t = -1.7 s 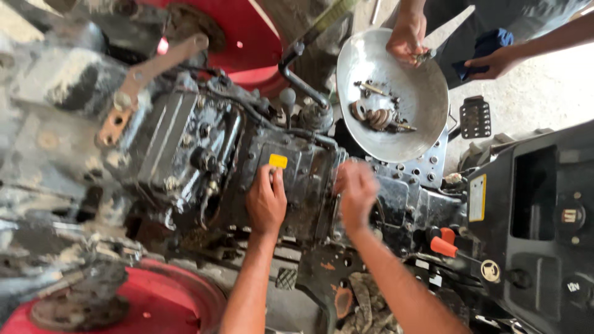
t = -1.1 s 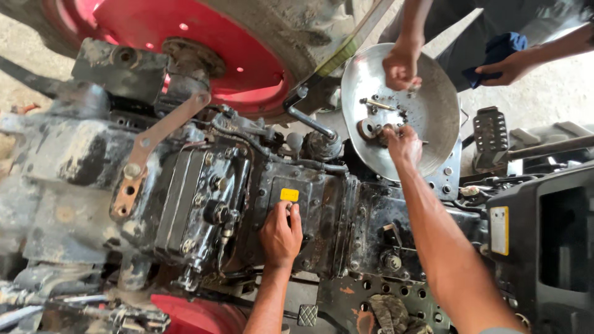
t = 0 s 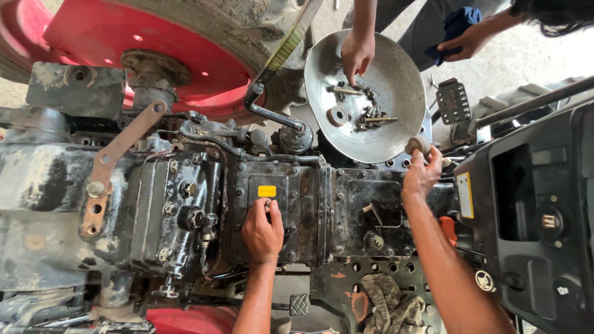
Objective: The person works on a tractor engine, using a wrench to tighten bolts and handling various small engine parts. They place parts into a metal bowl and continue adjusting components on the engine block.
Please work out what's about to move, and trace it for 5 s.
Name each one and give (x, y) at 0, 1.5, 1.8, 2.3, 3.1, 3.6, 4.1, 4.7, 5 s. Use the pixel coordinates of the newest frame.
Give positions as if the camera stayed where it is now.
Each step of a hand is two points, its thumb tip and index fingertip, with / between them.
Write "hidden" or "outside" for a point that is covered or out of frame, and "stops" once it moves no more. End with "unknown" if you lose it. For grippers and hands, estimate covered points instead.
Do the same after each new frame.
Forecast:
brown metal roller on a shaft: (418, 148) (383, 107) stops
thick round metal spacer: (338, 116) (338, 116) (338, 116) (338, 116) (338, 116) (338, 116) (335, 116) (368, 129) (385, 136)
long brass-coloured bolt: (379, 120) (371, 123) (368, 122) (366, 119) (366, 119) (385, 101) hidden hidden hidden
right hand: (418, 151)/(427, 145) (380, 133)/(383, 125) (376, 127)/(375, 128) (359, 136)/(371, 126) (369, 130)/(373, 120) (388, 109)/(390, 108) (329, 121)/(339, 109) (358, 123)/(361, 113) (349, 121)/(348, 116)

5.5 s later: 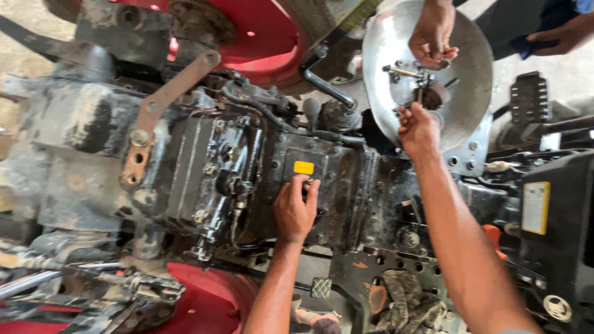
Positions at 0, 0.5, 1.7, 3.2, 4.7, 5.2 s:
left hand: (317, 182)/(308, 180) (308, 184)/(307, 174) (310, 178)/(308, 180) (278, 237)/(271, 237) (276, 229)/(269, 238) (277, 229)/(269, 235)
right hand: (417, 103)/(413, 106) (415, 122)/(413, 116) (341, 202)/(339, 190) (257, 177)/(262, 171) (258, 183)/(261, 175) (253, 180)/(254, 172)

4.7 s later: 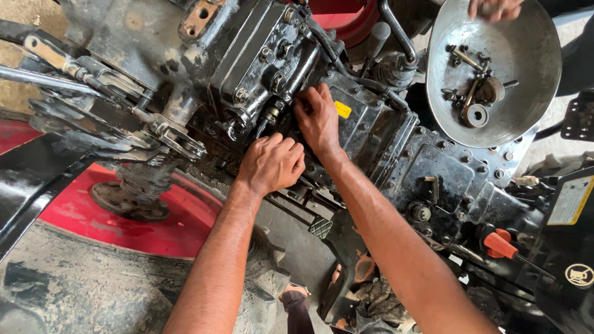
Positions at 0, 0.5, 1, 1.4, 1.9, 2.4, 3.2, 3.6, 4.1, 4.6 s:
left hand: (300, 152)/(290, 158) (300, 153)/(291, 157) (299, 152)/(289, 157) (300, 153)/(291, 157) (300, 154)/(291, 157) (301, 154)/(294, 156) (310, 148)/(304, 150) (311, 150)/(304, 151) (304, 150)/(295, 155) (308, 146)/(298, 149)
right hand: (296, 103)/(302, 95) (293, 98)/(296, 90) (291, 101)/(299, 89) (290, 101)/(293, 89) (297, 102)/(300, 88) (289, 104)/(288, 86) (299, 91)/(299, 88) (306, 96)/(301, 81) (297, 97)/(296, 90) (311, 100)/(309, 93)

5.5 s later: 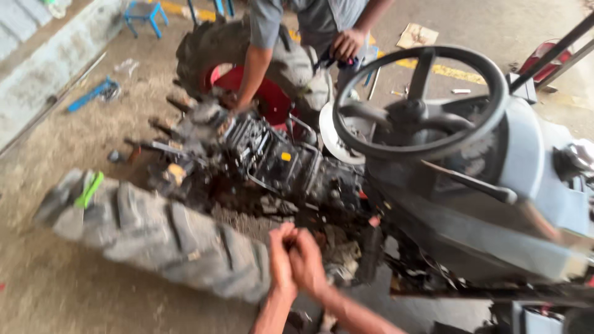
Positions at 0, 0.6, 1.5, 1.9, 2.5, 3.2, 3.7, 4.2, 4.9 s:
ring wrench with yellow band: hidden hidden hidden hidden hidden hidden hidden (9, 293) (21, 282)
black rag: hidden hidden (180, 286) (144, 192) (50, 178) outside outside outside outside
left hand: (279, 228)/(292, 226) (291, 269)/(305, 256) (144, 261)/(158, 254) (121, 209)/(143, 191) (30, 176)/(6, 175) outside outside outside outside
right hand: (295, 250)/(291, 242) (298, 244)/(285, 227) (180, 289)/(145, 280) (139, 178)/(127, 177) (38, 170)/(23, 172) (36, 185)/(41, 186) (58, 190)/(60, 188) (20, 273)/(25, 272) (30, 275)/(39, 272)

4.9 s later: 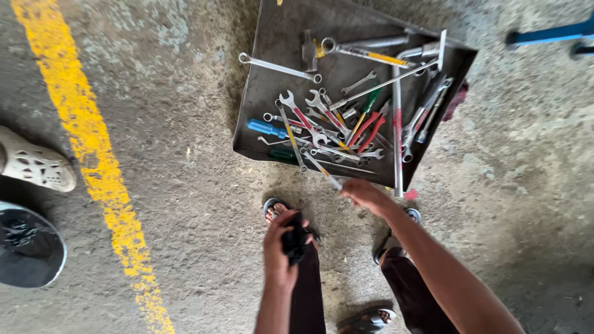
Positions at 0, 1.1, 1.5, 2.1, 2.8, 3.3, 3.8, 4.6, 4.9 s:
ring wrench with yellow band: (332, 180) (391, 330) outside outside outside outside outside outside outside
black rag: (295, 238) (394, 300) outside outside outside outside outside hidden hidden
left hand: (291, 228)/(293, 215) (411, 288)/(412, 264) outside outside outside outside outside outside outside
right hand: (340, 192)/(342, 197) outside/(407, 330) outside outside outside outside outside outside outside

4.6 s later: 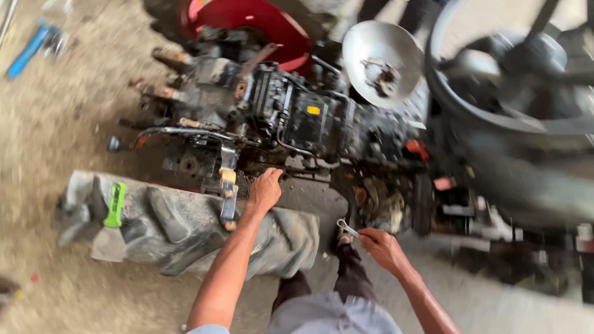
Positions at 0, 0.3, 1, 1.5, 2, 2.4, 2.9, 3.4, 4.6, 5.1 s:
ring wrench with yellow band: (362, 237) (340, 161) (312, 124) (314, 125) (317, 138) (331, 119) stops
left hand: (274, 181)/(279, 171) (282, 151)/(279, 147) (285, 144)/(286, 144) (287, 140)/(284, 138) (286, 142)/(284, 138) (285, 141)/(285, 136) (284, 140)/(285, 134) (289, 137)/(285, 138) stops
right hand: (362, 237)/(361, 236) (345, 163)/(344, 167) (311, 127)/(304, 126) (311, 124)/(310, 128) (313, 134)/(311, 138) (326, 129)/(318, 122) (310, 123)/(311, 112) (299, 123)/(299, 116) stops

